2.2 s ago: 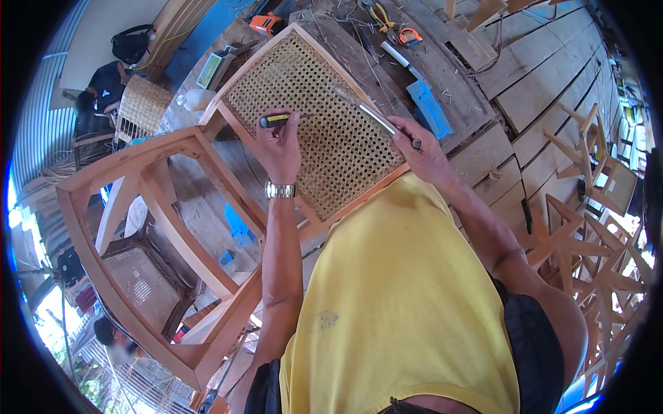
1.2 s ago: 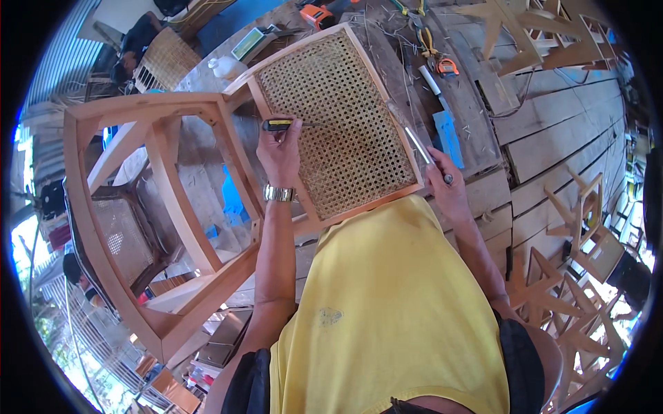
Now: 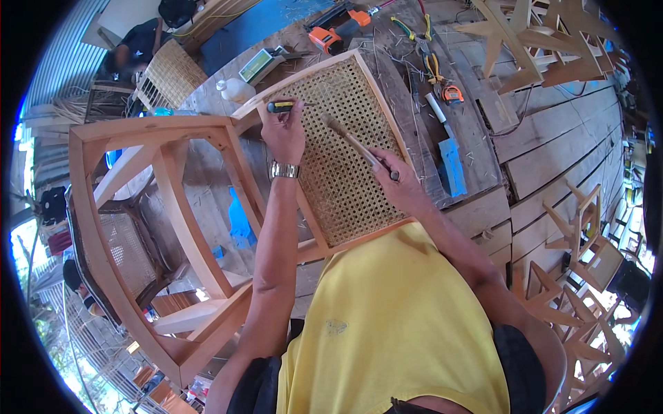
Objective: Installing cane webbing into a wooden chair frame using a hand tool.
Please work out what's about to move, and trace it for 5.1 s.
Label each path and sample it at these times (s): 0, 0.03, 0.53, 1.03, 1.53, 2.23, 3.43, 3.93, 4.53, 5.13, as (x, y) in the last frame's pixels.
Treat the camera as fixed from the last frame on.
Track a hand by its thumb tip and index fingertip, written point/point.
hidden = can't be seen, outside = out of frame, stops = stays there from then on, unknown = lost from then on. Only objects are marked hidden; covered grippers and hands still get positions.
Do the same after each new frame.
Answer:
black and yellow screwdriver: (287, 106) (287, 105) (292, 92) (295, 87) (292, 113) (300, 123) (315, 123) (323, 132) (323, 149) (334, 137)
metal-handled hammer: (360, 148) (362, 145) (362, 115) (349, 110) (343, 164) (348, 160) (378, 145) (379, 154) (393, 177) (382, 176)
left hand: (299, 102)/(293, 101) (299, 101)/(293, 100) (306, 89)/(299, 88) (305, 88)/(297, 86) (305, 111)/(297, 107) (313, 120)/(306, 116) (327, 124)/(319, 121) (334, 136)/(325, 129) (336, 151)/(328, 146) (344, 141)/(337, 136)
right hand: (374, 166)/(369, 152) (373, 163)/(369, 149) (374, 135)/(371, 122) (367, 128)/(363, 114) (361, 180)/(355, 165) (366, 180)/(360, 166) (392, 167)/(388, 154) (398, 174)/(392, 160) (410, 199)/(404, 182) (403, 192)/(399, 177)

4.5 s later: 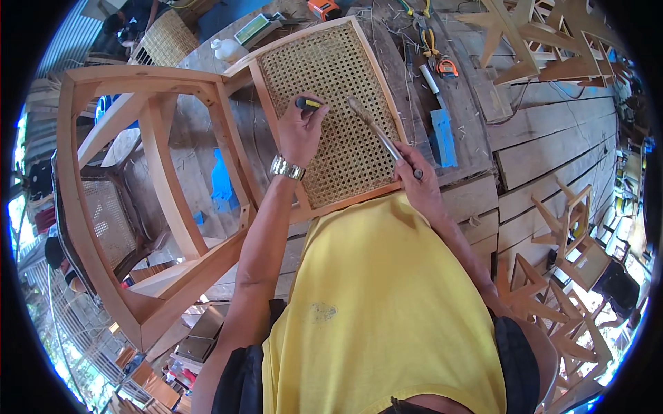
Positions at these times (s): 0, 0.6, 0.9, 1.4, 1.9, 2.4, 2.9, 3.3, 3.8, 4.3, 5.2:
black and yellow screwdriver: (313, 105) (324, 93) (320, 93) (315, 110) (315, 105) (315, 110) (322, 112) (321, 118) (321, 160) (337, 151) (305, 145)
metal-handled hammer: (383, 138) (372, 137) (370, 132) (361, 160) (370, 153) (393, 136) (387, 139) (383, 150) (412, 168) (401, 173) (396, 168)
left hand: (326, 107)/(317, 101) (335, 98)/(328, 93) (329, 97)/(321, 91) (327, 113)/(318, 105) (329, 107)/(320, 102) (329, 114)/(321, 107) (335, 117)/(326, 109) (334, 121)/(327, 114) (336, 161)/(325, 154) (350, 156)/(342, 147) (319, 146)/(309, 140)
right hand: (399, 161)/(394, 145) (392, 154)/(389, 139) (389, 150)/(385, 134) (377, 179)/(370, 163) (390, 172)/(384, 156) (408, 158)/(402, 144) (402, 160)/(398, 145) (405, 168)/(398, 151) (431, 187)/(422, 172) (418, 196)/(411, 179) (410, 192)/(406, 174)

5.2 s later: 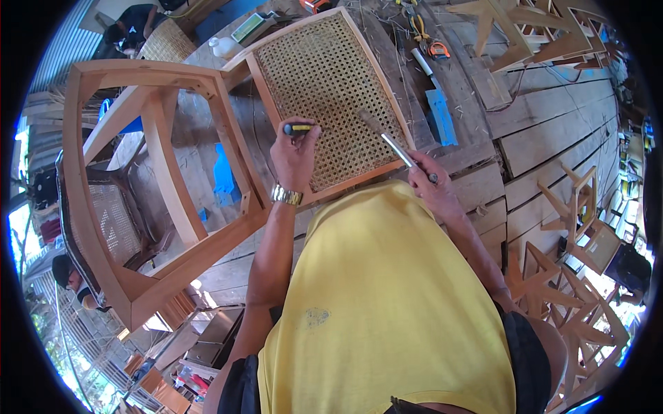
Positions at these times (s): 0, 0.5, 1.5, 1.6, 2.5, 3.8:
black and yellow screwdriver: (302, 128) (304, 121) (295, 111) (294, 110) (312, 88) (313, 115)
metal-handled hammer: (396, 147) (360, 159) (366, 156) (374, 147) (377, 110) (375, 166)
left hand: (316, 128)/(307, 123) (319, 120)/(310, 115) (309, 111)/(298, 107) (308, 108)/(297, 104) (323, 91)/(315, 85) (326, 117)/(317, 111)
right hand: (411, 169)/(406, 154) (383, 179)/(377, 163) (389, 173)/(381, 159) (392, 167)/(385, 153) (389, 129)/(384, 118) (401, 177)/(392, 163)

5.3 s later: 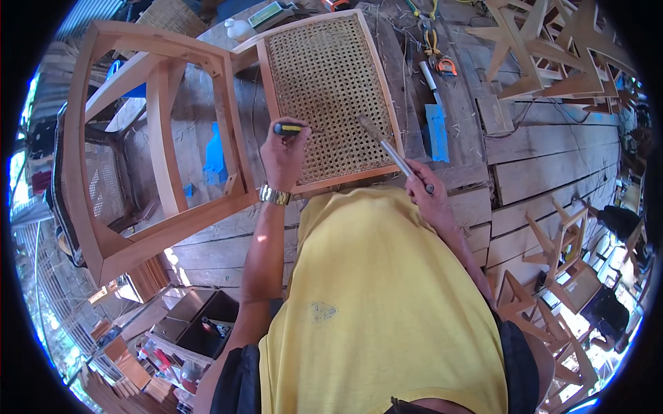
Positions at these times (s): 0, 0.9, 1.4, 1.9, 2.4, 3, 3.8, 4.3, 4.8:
black and yellow screwdriver: (292, 128) (284, 85) (282, 60) (271, 51) (290, 84) (279, 81) (292, 59) (281, 53) (277, 51)
metal-handled hammer: (394, 154) (377, 119) (351, 108) (365, 86) (380, 115) (374, 116) (344, 89) (349, 77) (318, 90)
left hand: (307, 130)/(298, 124) (300, 86)/(290, 81) (295, 58)/(287, 56) (284, 49)/(278, 48) (305, 84)/(297, 79) (297, 81)/(288, 75) (303, 62)/(297, 57) (292, 53)/(285, 50) (291, 51)/(284, 47)
right hand: (409, 177)/(403, 162) (390, 141)/(387, 128) (365, 128)/(361, 116) (375, 106)/(374, 96) (393, 136)/(390, 125) (385, 140)/(381, 127) (360, 105)/(359, 94) (358, 97)/(357, 87) (330, 107)/(328, 97)

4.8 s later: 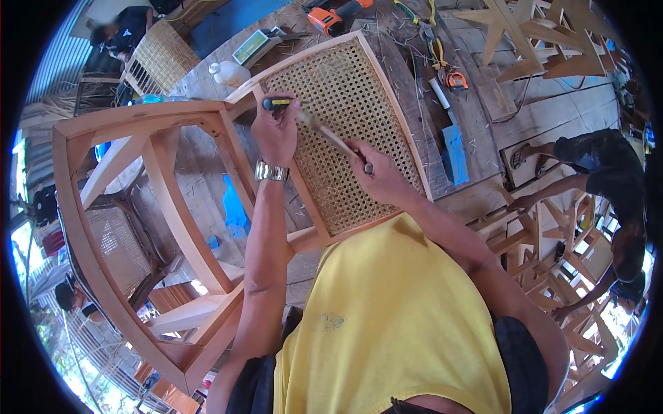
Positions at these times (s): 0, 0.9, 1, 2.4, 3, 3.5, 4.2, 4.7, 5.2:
black and yellow screwdriver: (281, 102) (277, 83) (277, 83) (275, 69) (280, 79) (287, 81) (289, 95) (213, 110) (350, 153)
metal-handled hammer: (336, 141) (329, 127) (330, 127) (341, 100) (355, 98) (350, 106) (355, 128) (365, 155) (469, 186)
left hand: (296, 100)/(288, 96) (292, 81)/(283, 79) (292, 81)/(284, 79) (288, 66)/(280, 65) (295, 79)/(285, 76) (300, 82)/(290, 78) (302, 96)/(292, 90) (240, 98)/(249, 104) (366, 151)/(365, 148)
right hand: (352, 159)/(346, 145) (346, 139)/(338, 127) (346, 138)/(338, 126) (354, 118)/(351, 106) (369, 120)/(367, 107) (363, 123)/(359, 112) (373, 147)/(368, 135) (378, 175)/(372, 164) (455, 212)/(465, 197)

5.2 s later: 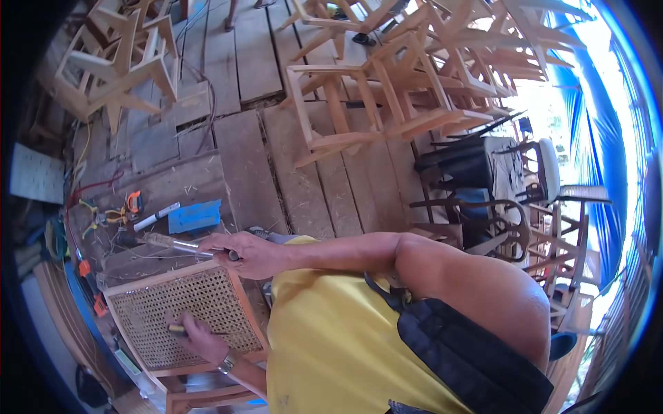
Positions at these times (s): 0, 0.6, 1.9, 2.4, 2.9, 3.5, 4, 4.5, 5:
black and yellow screwdriver: (184, 331) (221, 341) (284, 377) (289, 368) (262, 381) (202, 368) (198, 362) (200, 359) (205, 355)
metal-handled hammer: (189, 247) (240, 328) (257, 198) (220, 173) (221, 178) (246, 307) (237, 325) (240, 326) (242, 323)
left hand: (183, 318)/(182, 315) (220, 335)/(215, 318) (279, 374)/(277, 371) (288, 366)/(278, 366) (257, 373)/(254, 374) (197, 357)/(196, 363) (195, 352)/(192, 357) (198, 349)/(195, 353) (203, 345)/(201, 350)
right hand: (216, 261)/(201, 250) (264, 315)/(270, 336) (275, 196)/(264, 189) (226, 168)/(222, 163) (241, 183)/(239, 178) (264, 298)/(253, 294) (250, 321)/(238, 317) (254, 319)/(242, 317) (254, 315)/(242, 313)

